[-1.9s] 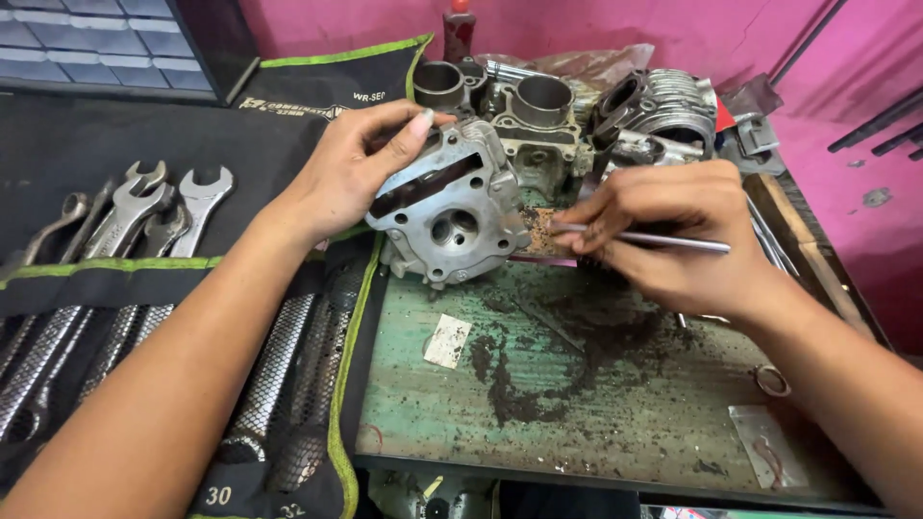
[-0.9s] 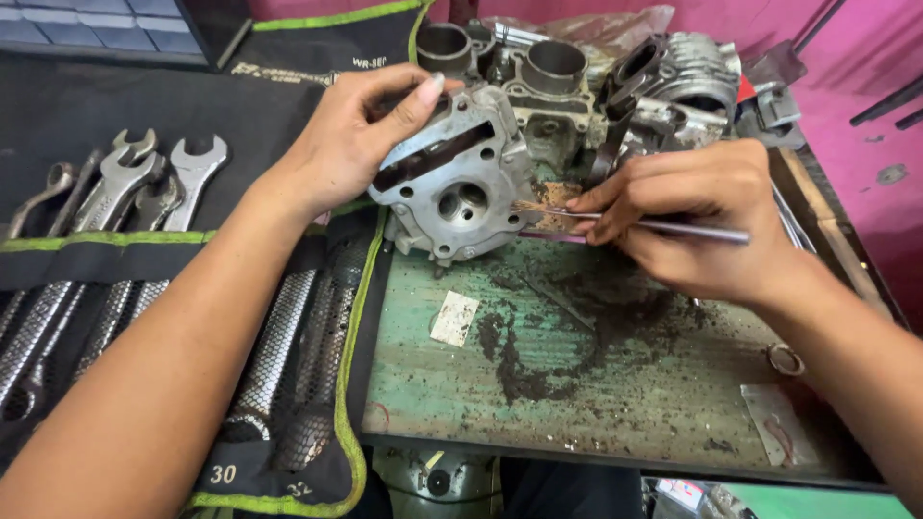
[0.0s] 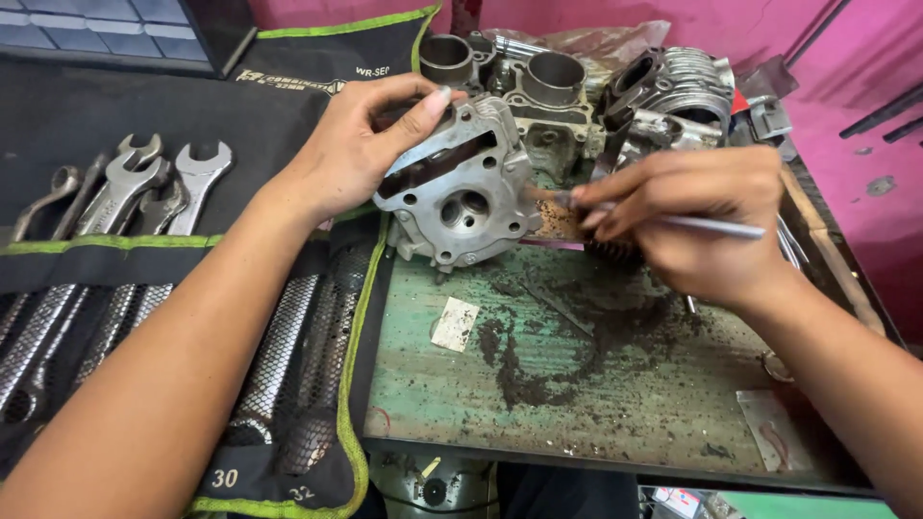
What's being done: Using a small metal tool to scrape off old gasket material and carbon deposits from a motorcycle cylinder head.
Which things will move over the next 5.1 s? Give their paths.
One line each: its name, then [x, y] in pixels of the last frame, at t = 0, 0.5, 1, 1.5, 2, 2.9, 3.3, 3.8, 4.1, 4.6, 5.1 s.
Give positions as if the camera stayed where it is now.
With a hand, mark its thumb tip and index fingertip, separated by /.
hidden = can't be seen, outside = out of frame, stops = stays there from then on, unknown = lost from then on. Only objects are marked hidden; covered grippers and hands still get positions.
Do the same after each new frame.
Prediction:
thin metal scraper: [645, 213] [672, 185] [644, 156] [636, 161] [631, 164] [641, 194] [625, 207] [643, 176] [642, 191] [640, 161] [635, 179]
right hand: [624, 199]/[603, 240] [616, 193]/[634, 197] [600, 172]/[676, 172] [611, 180]/[654, 189] [604, 173]/[661, 202] [614, 194]/[662, 234] [649, 210]/[649, 241] [611, 194]/[662, 210] [639, 189]/[665, 224] [605, 176]/[656, 189] [600, 186]/[662, 219]

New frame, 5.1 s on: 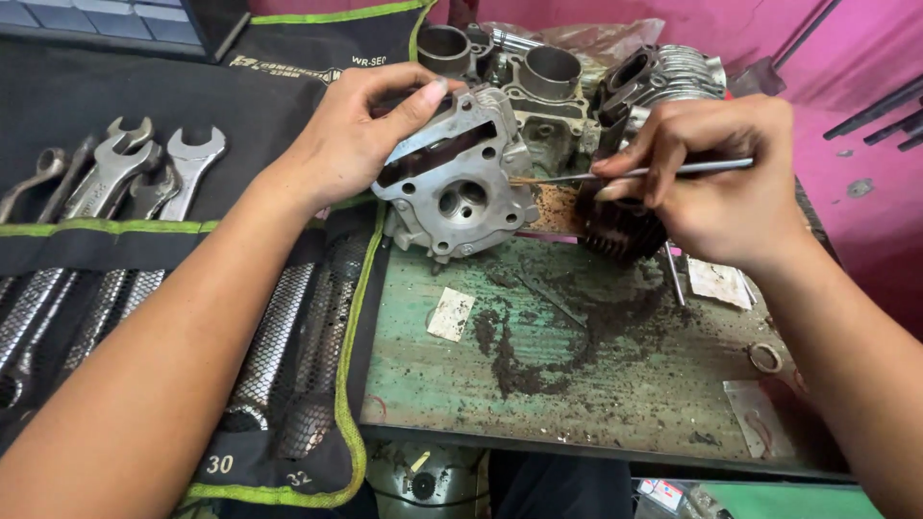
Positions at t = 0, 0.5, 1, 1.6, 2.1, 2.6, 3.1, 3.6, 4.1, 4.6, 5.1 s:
thin metal scraper: [630, 173] [634, 183] [620, 195] [618, 197] [615, 187] [618, 198] [619, 211] [616, 211] [618, 215] [621, 207] [573, 277]
right hand: [595, 179]/[656, 212] [610, 195]/[655, 223] [632, 199]/[637, 237] [580, 204]/[616, 221] [576, 195]/[616, 210] [577, 192]/[622, 223] [581, 203]/[619, 237] [581, 205]/[624, 238] [591, 209]/[612, 235] [594, 201]/[621, 212] [567, 301]/[576, 291]

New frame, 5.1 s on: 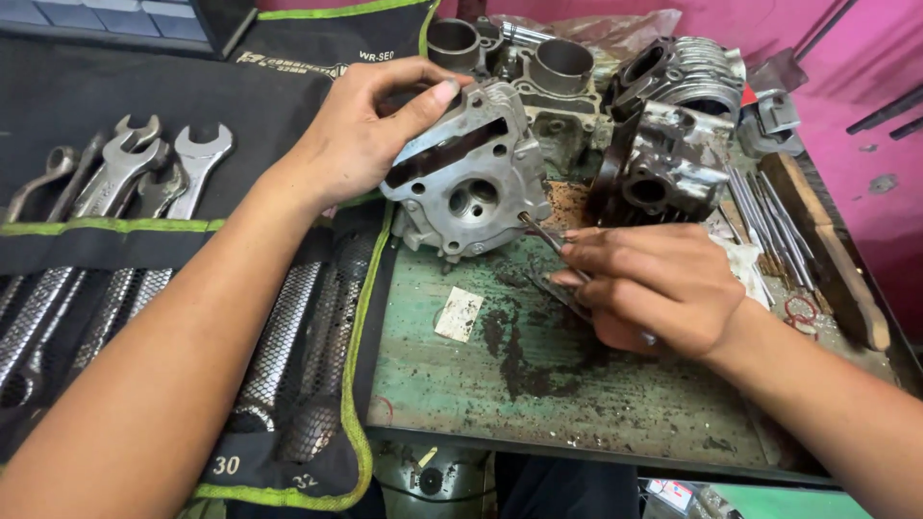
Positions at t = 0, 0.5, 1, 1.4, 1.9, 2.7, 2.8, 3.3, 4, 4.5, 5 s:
thin metal scraper: [586, 278] [606, 270] [638, 174] [625, 171] [634, 174] [606, 245] [576, 277] [560, 267] [570, 262] [561, 267] [569, 262]
right hand: [580, 304]/[589, 293] [608, 272]/[598, 290] [614, 165]/[664, 150] [607, 166]/[657, 148] [612, 164]/[665, 158] [590, 235]/[630, 215] [580, 304]/[583, 284] [547, 257]/[544, 268] [590, 276]/[550, 263] [538, 270]/[562, 265] [568, 277]/[570, 272]

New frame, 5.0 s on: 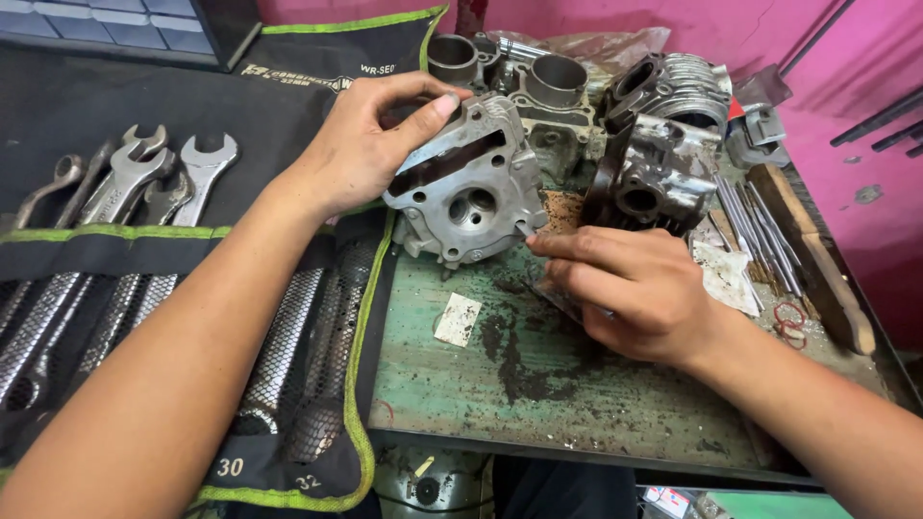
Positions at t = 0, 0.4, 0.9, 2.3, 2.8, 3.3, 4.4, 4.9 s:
silver motorcycle cylinder head: [467, 182] [468, 181] [468, 181] [467, 183] [467, 179] [475, 162] [475, 160] [477, 154]
thin metal scraper: [564, 268] [560, 280] [561, 274] [583, 258] [598, 250] [619, 199] [606, 203] [625, 201]
left hand: [455, 103]/[473, 106] [456, 103]/[474, 107] [456, 103]/[474, 105] [456, 102]/[474, 105] [444, 221]/[473, 101] [469, 162]/[469, 115] [467, 152]/[473, 119] [467, 148]/[474, 116]
right hand: [563, 282]/[565, 278] [543, 280]/[569, 282] [561, 288]/[542, 275] [612, 251]/[565, 265] [622, 241]/[581, 259] [627, 193]/[614, 211] [589, 206]/[605, 208] [609, 197]/[627, 204]

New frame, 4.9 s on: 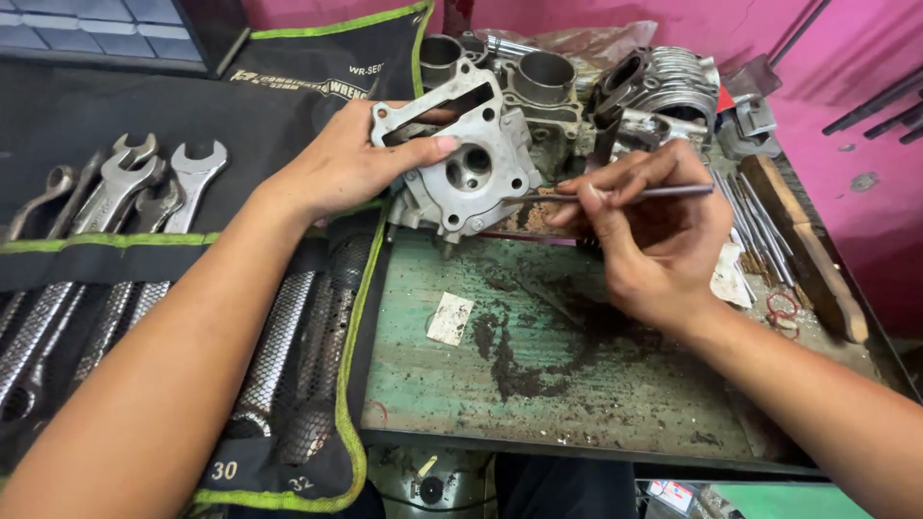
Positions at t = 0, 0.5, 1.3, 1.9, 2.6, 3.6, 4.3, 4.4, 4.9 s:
thin metal scraper: [606, 195] [605, 203] [587, 203] [555, 188] [567, 185] [576, 198] [613, 171] [599, 187] [534, 151]
left hand: [450, 147]/[459, 115] [449, 145]/[455, 116] [451, 140]/[459, 118] [445, 114]/[442, 135] [449, 103]/[404, 159] [409, 68]/[357, 142] [405, 70]/[365, 143] [402, 92]/[409, 148] [400, 90]/[380, 151]
right hand: [590, 192]/[608, 198] [588, 204]/[614, 209] [568, 206]/[581, 217] [545, 187]/[562, 192] [545, 185]/[567, 191] [550, 192]/[585, 198] [590, 191]/[621, 188] [583, 191]/[609, 204] [521, 145]/[547, 139]

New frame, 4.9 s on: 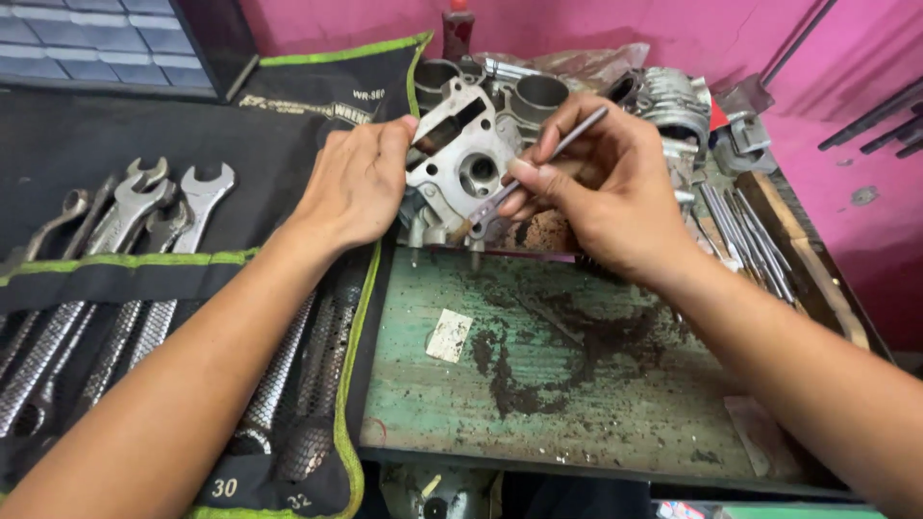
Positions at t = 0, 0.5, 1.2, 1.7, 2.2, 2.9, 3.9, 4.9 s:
thin metal scraper: [529, 173] [555, 168] [556, 192] [544, 188] [543, 200] [549, 206] [566, 203] [560, 197]
left hand: [402, 116]/[382, 174] [397, 117]/[384, 173] [401, 109]/[380, 187] [406, 111]/[369, 185] [415, 113]/[392, 187] [414, 115]/[415, 133] [413, 114]/[412, 171] [410, 117]/[420, 166]
right hand: [517, 167]/[541, 161] [546, 163]/[567, 176] [533, 190]/[556, 225] [520, 188]/[561, 212] [527, 199]/[544, 217] [524, 207]/[557, 228] [558, 191]/[567, 231] [557, 187]/[567, 214]

